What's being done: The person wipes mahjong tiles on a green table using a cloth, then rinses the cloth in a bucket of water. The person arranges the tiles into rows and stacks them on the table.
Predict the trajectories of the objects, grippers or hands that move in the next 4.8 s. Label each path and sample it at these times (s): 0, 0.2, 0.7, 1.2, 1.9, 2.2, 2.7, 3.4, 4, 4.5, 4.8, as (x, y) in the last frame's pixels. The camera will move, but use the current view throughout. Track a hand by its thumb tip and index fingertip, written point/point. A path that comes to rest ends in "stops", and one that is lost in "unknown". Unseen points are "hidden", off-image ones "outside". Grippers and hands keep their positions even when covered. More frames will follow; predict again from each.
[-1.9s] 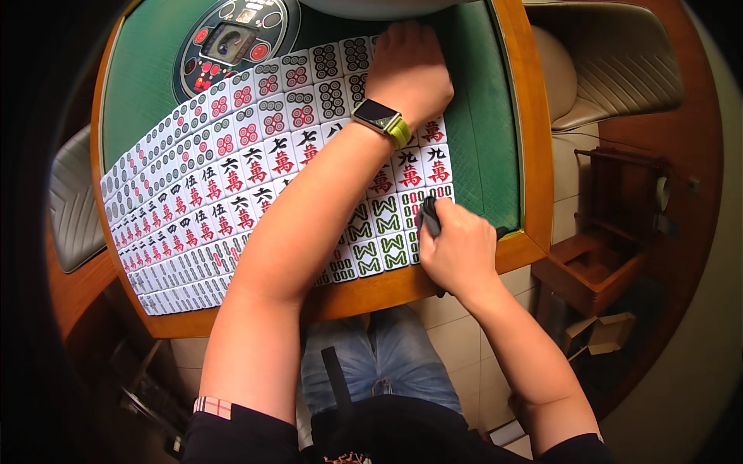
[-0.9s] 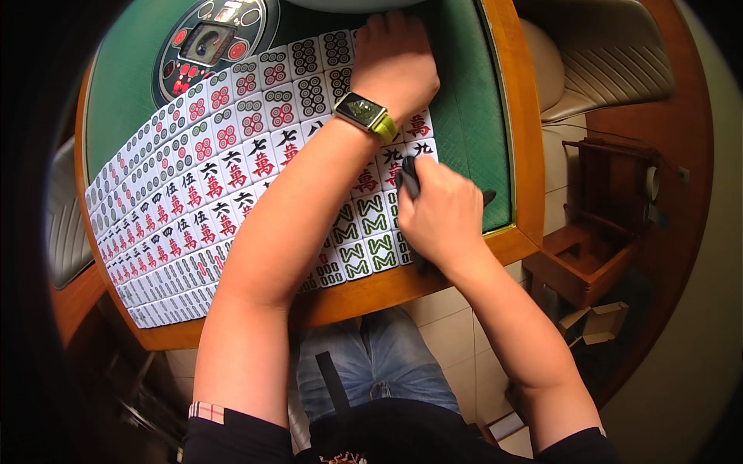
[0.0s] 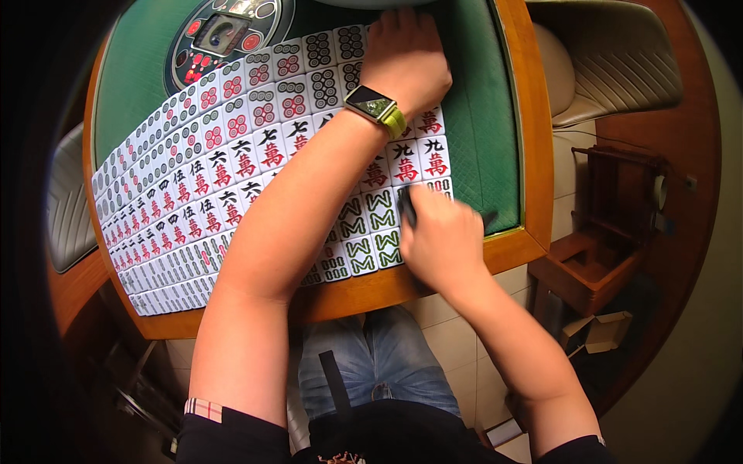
dark gray cloth: (407, 209) (406, 176) (416, 211) (409, 230) (408, 182) (410, 233) (414, 189) (435, 233) (457, 222) (445, 222) (443, 216)
right hand: (411, 220)/(417, 210) (404, 184)/(415, 172) (415, 217)/(424, 206) (408, 233)/(416, 227) (408, 201)/(416, 194) (413, 235)/(419, 231) (414, 196)/(421, 185) (427, 225)/(436, 222) (451, 206)/(459, 205) (437, 219)/(446, 211) (436, 215)/(444, 208)

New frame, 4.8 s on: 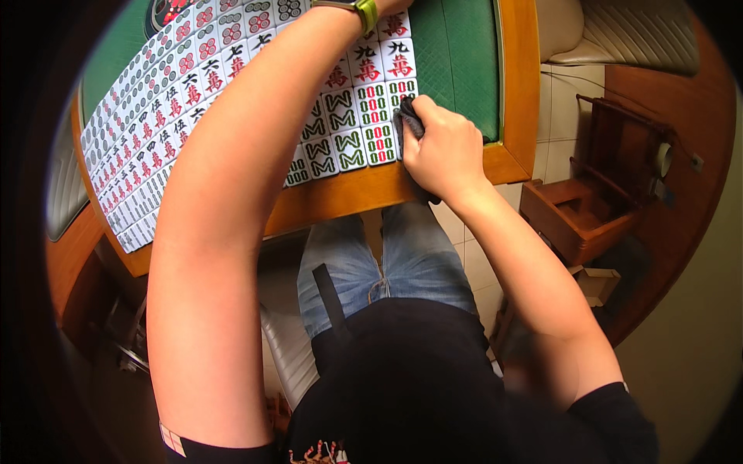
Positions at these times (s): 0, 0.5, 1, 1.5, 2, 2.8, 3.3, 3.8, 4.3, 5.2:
dark gray cloth: (412, 123) (415, 125) (408, 121) (419, 127) (417, 121) (421, 137) (419, 135) (415, 121) (416, 117) (420, 142)
right hand: (404, 121)/(414, 115) (405, 121)/(416, 116) (402, 116)/(413, 107) (411, 123)/(422, 118) (415, 101)/(429, 104) (418, 111)/(428, 113) (418, 105)/(429, 111) (417, 91)/(428, 93) (413, 95)/(426, 98) (414, 119)/(425, 123)

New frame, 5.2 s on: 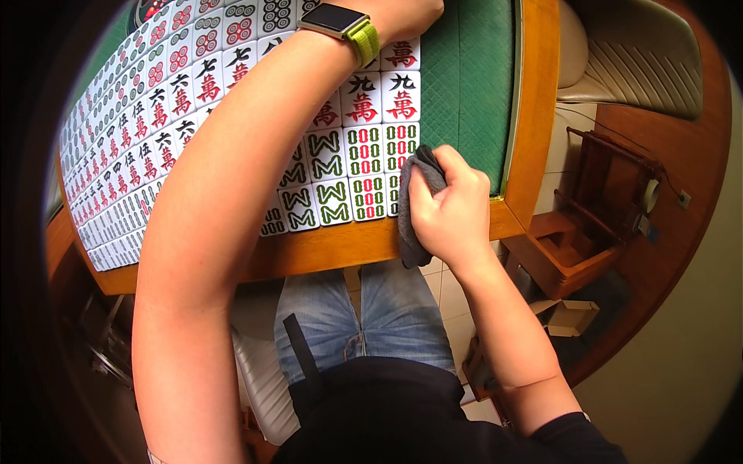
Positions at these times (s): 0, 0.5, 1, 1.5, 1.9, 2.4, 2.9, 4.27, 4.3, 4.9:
dark gray cloth: (416, 195) (416, 196) (407, 162) (411, 163) (439, 232) (483, 233) (482, 233) (452, 213) (451, 214) (435, 204)
left hand: outside outside outside outside outside outside outside (321, 221)/(315, 171) (324, 220)/(326, 173) (331, 214)/(343, 170)
right hand: (411, 168)/(423, 173) (413, 173)/(427, 178) (407, 142)/(422, 146) (408, 147)/(423, 146) (430, 221)/(438, 212) (515, 204)/(492, 190) (515, 205)/(493, 190) (459, 175)/(451, 166) (455, 175)/(449, 165) (436, 178)/(450, 170)

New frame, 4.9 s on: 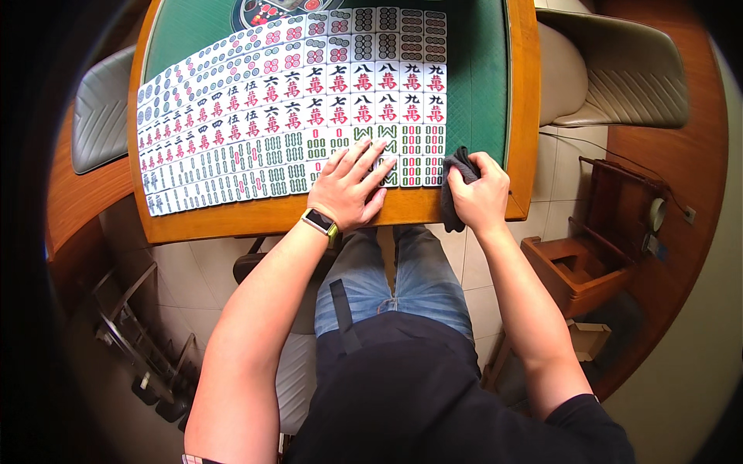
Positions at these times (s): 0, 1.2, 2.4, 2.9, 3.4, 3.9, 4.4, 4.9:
dark gray cloth: (454, 186) (446, 177) (441, 167) (447, 197) (439, 180) (443, 181) (449, 159) (449, 160)
left hand: (380, 189)/(393, 157) (462, 62)/(434, 12) (443, 53)/(433, 20) (442, 52)/(432, 17) (440, 52)/(431, 20) (440, 53)/(431, 21) (441, 52)/(432, 23) (440, 52)/(430, 27)
right hand: (455, 166)/(465, 163) (443, 162)/(452, 154) (439, 149)/(449, 145) (445, 183)/(453, 179) (440, 164)/(447, 160) (442, 164)/(451, 158) stops

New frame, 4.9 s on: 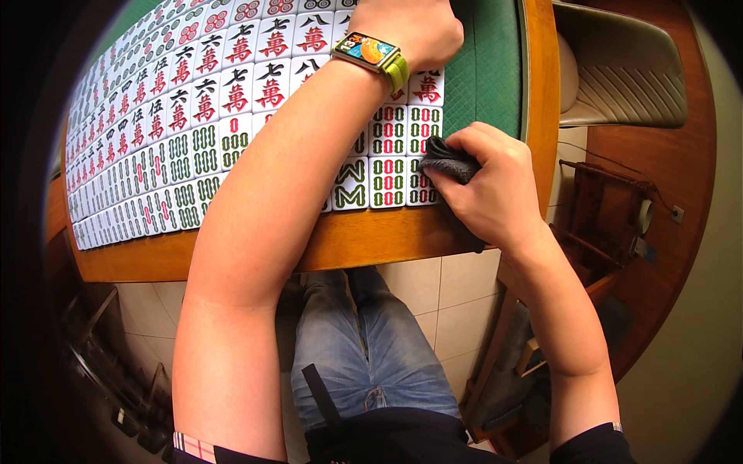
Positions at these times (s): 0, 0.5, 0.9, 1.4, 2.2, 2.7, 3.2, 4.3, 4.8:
dark gray cloth: (449, 164) (449, 178) (458, 193) (435, 144) (408, 187) (403, 208) (416, 154) (425, 119) (417, 162)
right hand: (437, 170)/(447, 153) (435, 161)/(451, 151) (444, 178)/(458, 169) (425, 140)/(440, 137) (414, 181)/(418, 180) (403, 202)/(410, 197) (409, 155)/(423, 158) (421, 73)/(446, 79) (407, 124)/(434, 134)

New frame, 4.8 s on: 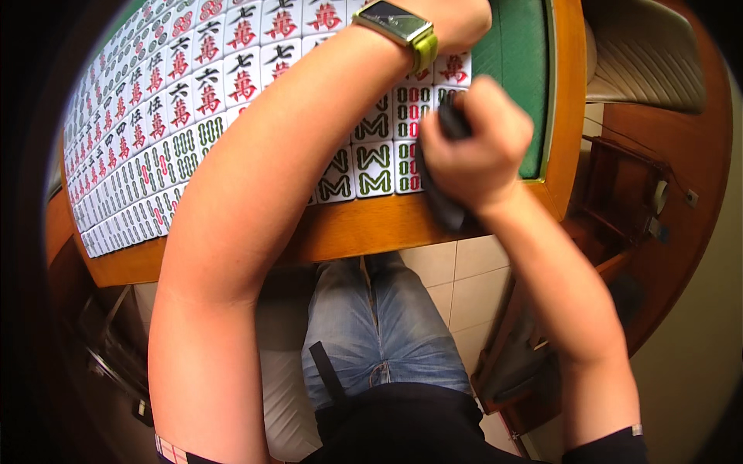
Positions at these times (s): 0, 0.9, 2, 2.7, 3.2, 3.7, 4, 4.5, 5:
dark gray cloth: (439, 145) (447, 184) (453, 205) (452, 141) (452, 151) (527, 266) (523, 240) (494, 127) (525, 153)
left hand: outside outside outside outside outside (334, 161)/(321, 117) (260, 330)/(251, 319) (226, 313)/(224, 309) (107, 235)/(112, 236)
right hand: (427, 104)/(457, 117) (445, 146)/(466, 157) (452, 169)/(468, 162) (451, 99)/(472, 92) (463, 116)/(477, 114) (550, 240)/(550, 236) (551, 211)/(550, 206) (523, 106)/(525, 105) (579, 95)/(574, 96)

